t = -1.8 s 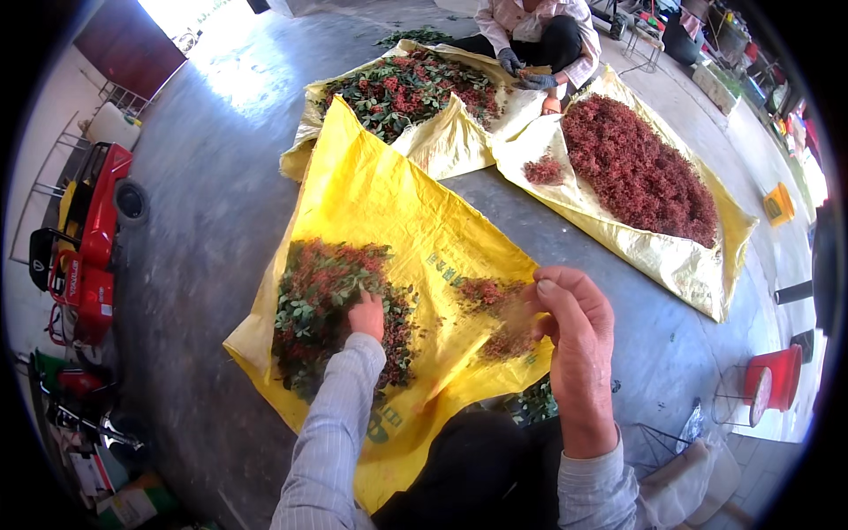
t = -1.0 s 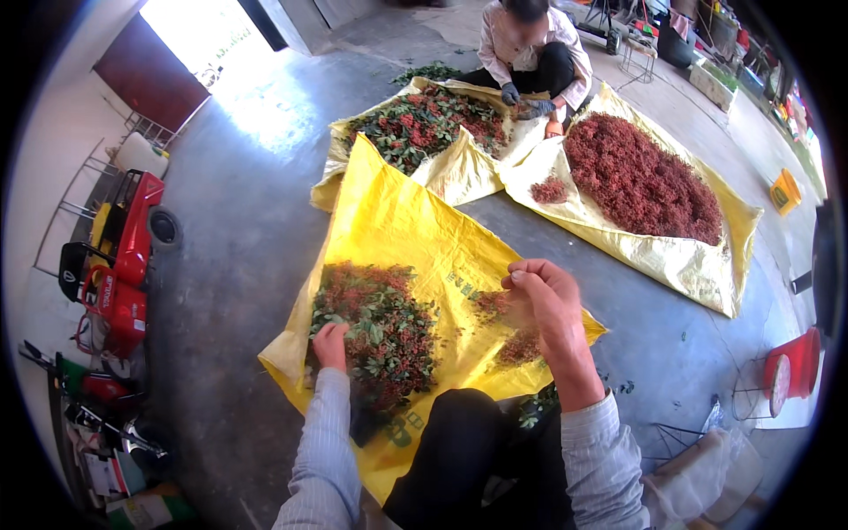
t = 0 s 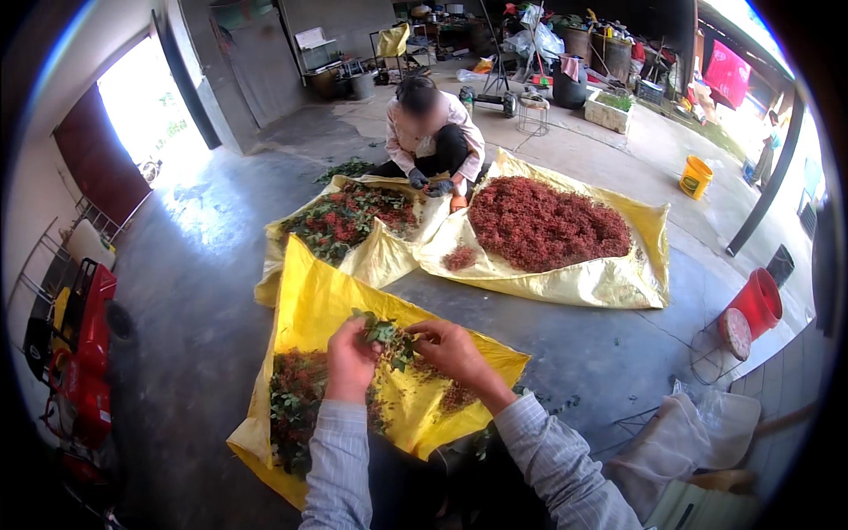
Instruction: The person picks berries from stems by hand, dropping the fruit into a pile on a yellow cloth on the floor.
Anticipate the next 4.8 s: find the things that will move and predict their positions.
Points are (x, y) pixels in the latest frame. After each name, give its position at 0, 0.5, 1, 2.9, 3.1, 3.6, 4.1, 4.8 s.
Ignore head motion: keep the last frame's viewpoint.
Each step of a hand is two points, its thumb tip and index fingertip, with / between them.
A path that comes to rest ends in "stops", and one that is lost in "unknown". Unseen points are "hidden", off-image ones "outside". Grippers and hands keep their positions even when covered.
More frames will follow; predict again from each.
leafy berry sprig: (386, 338) (391, 333) (431, 332) (446, 326) (435, 336) (433, 339) stops
left hand: (354, 317)/(364, 315) (358, 316)/(362, 315) (410, 333)/(411, 329) (429, 321)/(431, 322) (420, 317)/(423, 318) (425, 316)/(426, 318) (415, 311)/(417, 315) (406, 304)/(417, 314)
right hand: (418, 344)/(412, 334) (437, 336)/(439, 332) (462, 320)/(462, 319) (463, 324)/(459, 320) (442, 342)/(443, 343) (432, 353)/(438, 349) (444, 341)/(447, 344) (435, 350)/(435, 350)

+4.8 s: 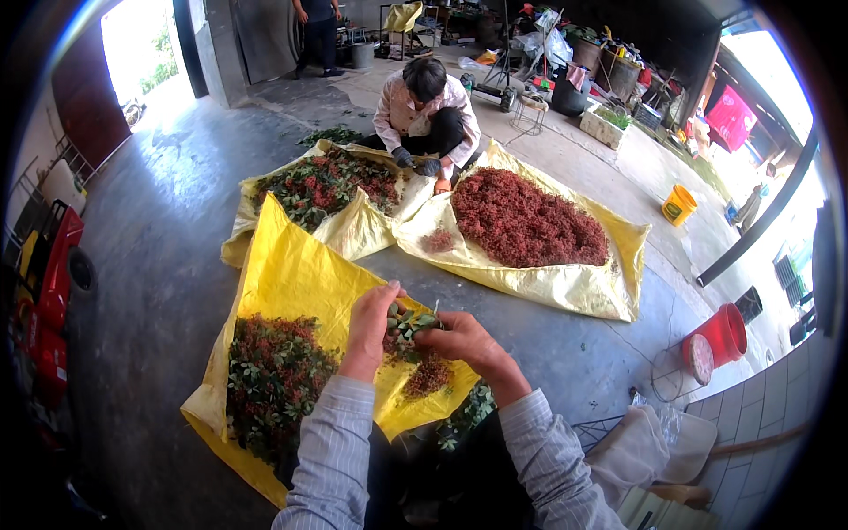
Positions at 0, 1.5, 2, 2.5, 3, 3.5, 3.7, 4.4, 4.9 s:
leafy berry sprig: (412, 325) (447, 300) (450, 298) (464, 295) (439, 302) (445, 299) (446, 300) (449, 299) (499, 325)
left hand: (393, 283)/(402, 295) (444, 333)/(437, 315) (436, 325)/(431, 313) (405, 299)/(403, 296) (409, 297)/(409, 291) (412, 305)/(411, 296) (410, 309)/(411, 298) (423, 325)/(423, 320) (445, 357)/(444, 349)
right hand: (421, 336)/(418, 335) (452, 307)/(461, 313) (455, 303)/(469, 314) (464, 304)/(479, 314) (439, 313)/(442, 316) (440, 312)/(439, 312) (441, 312)/(440, 314) (445, 313)/(446, 314) (495, 343)/(505, 335)

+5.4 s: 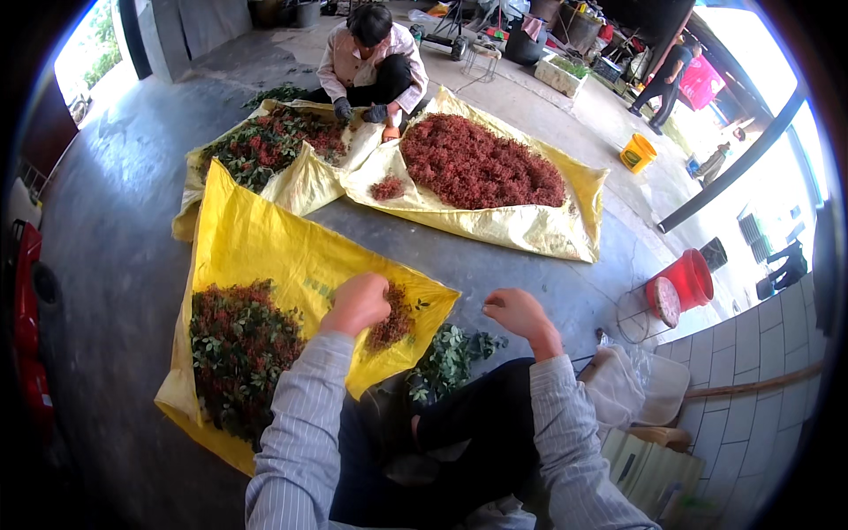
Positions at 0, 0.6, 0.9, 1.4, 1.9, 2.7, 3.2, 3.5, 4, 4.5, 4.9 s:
small berry sprig with dark leaves: hidden hidden hidden hidden hidden hidden hidden hidden (363, 256) (368, 268) (393, 249)
left hand: (379, 300)/(384, 292) (367, 266)/(361, 259) (356, 268)/(350, 264) (366, 277)/(363, 262) (404, 279)/(402, 271) (395, 281)/(393, 277) (383, 307)/(385, 290) (385, 261)/(388, 257) (363, 230)/(373, 223) (366, 222)/(372, 218) (373, 247)/(369, 242)
right hand: (488, 311)/(491, 304) (409, 314)/(408, 305) (411, 316)/(407, 308) (391, 285)/(391, 291) (414, 278)/(413, 280) (412, 274)/(411, 276) (457, 302)/(461, 292) (441, 276)/(443, 273) (372, 276)/(368, 277) (367, 281)/(361, 281) (393, 247)/(392, 249)

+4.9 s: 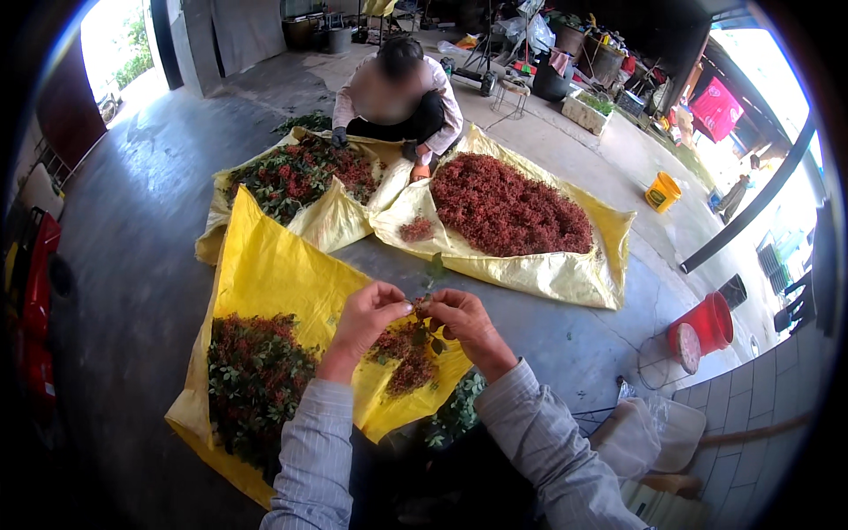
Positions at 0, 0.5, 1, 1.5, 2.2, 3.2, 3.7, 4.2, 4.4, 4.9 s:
small berry sprig with dark leaves: (427, 307) (429, 310) (431, 310) (453, 307) (442, 310) hidden hidden hidden hidden hidden
left hand: (407, 305)/(402, 298) (413, 321)/(413, 305) (411, 318)/(413, 303) (402, 326)/(403, 315) (427, 325)/(426, 316) (381, 348)/(385, 339) (379, 367)/(371, 360) (381, 360)/(380, 357) (368, 369)/(368, 369) (366, 399)/(363, 396)
right hand: (427, 306)/(426, 307) (428, 307)/(426, 303) (429, 310)/(430, 304) (445, 309)/(440, 301) (437, 311)/(433, 301) (505, 368)/(504, 363) (495, 329)/(499, 330) (451, 340)/(464, 340) (443, 340)/(455, 338) (414, 341)/(428, 339)

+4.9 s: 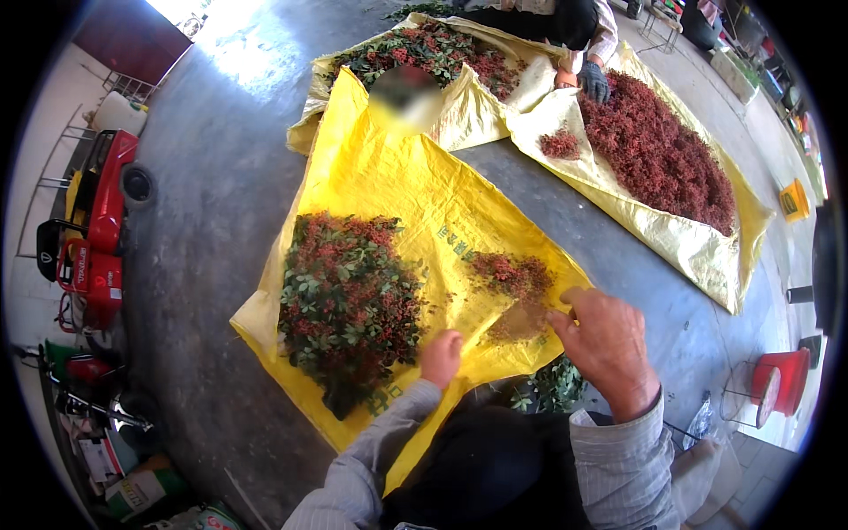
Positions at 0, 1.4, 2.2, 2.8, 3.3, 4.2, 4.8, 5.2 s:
leafy berry sprig: hidden hidden hidden (307, 280) (307, 282) (445, 295) (469, 284) (484, 285)
left hand: (463, 340)/(460, 335) (360, 310)/(358, 308) (365, 280)/(369, 275) (301, 278)/(304, 272) (293, 276)/(292, 262) (430, 253)/(442, 242) (451, 242)/(472, 228) (484, 247)/(495, 234)
right hand: (559, 316)/(577, 317) (543, 312)/(560, 311) (539, 304)/(555, 303) (530, 308)/(544, 310) (513, 316)/(525, 310) (498, 316)/(504, 283) (522, 304)/(525, 281) (551, 295)/(548, 284)

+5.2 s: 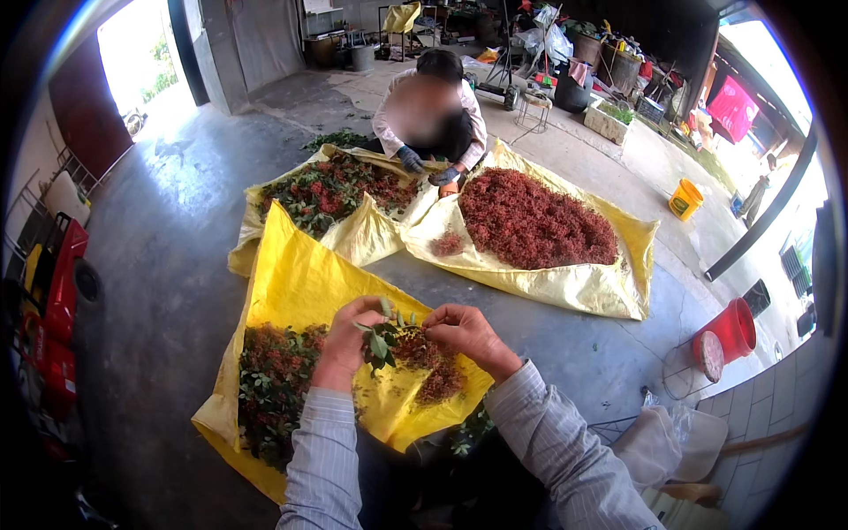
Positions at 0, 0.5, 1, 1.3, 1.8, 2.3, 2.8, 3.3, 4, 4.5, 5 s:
leafy berry sprig: (387, 335) (403, 352) (407, 368) (401, 372) (395, 380) (377, 376) (388, 350) (368, 342) (375, 342) (388, 340) (401, 343)
left hand: (382, 312)/(388, 305) (418, 342)/(416, 333) (415, 355)/(416, 348) (411, 357)/(414, 348) (408, 361)/(412, 355) (395, 356)/(397, 352) (397, 322)/(402, 317) (369, 308)/(379, 306) (378, 306)/(389, 297) (397, 302)/(400, 298) (411, 303)/(415, 301)
right hand: (429, 332)/(427, 327) (440, 328)/(438, 324) (436, 337)/(437, 330) (430, 337)/(432, 331) (428, 346)/(429, 341) (473, 339)/(477, 334) (469, 336)/(471, 331) (425, 348)/(417, 331) (415, 347)/(413, 339) (415, 346)/(415, 337) (426, 349)/(431, 341)

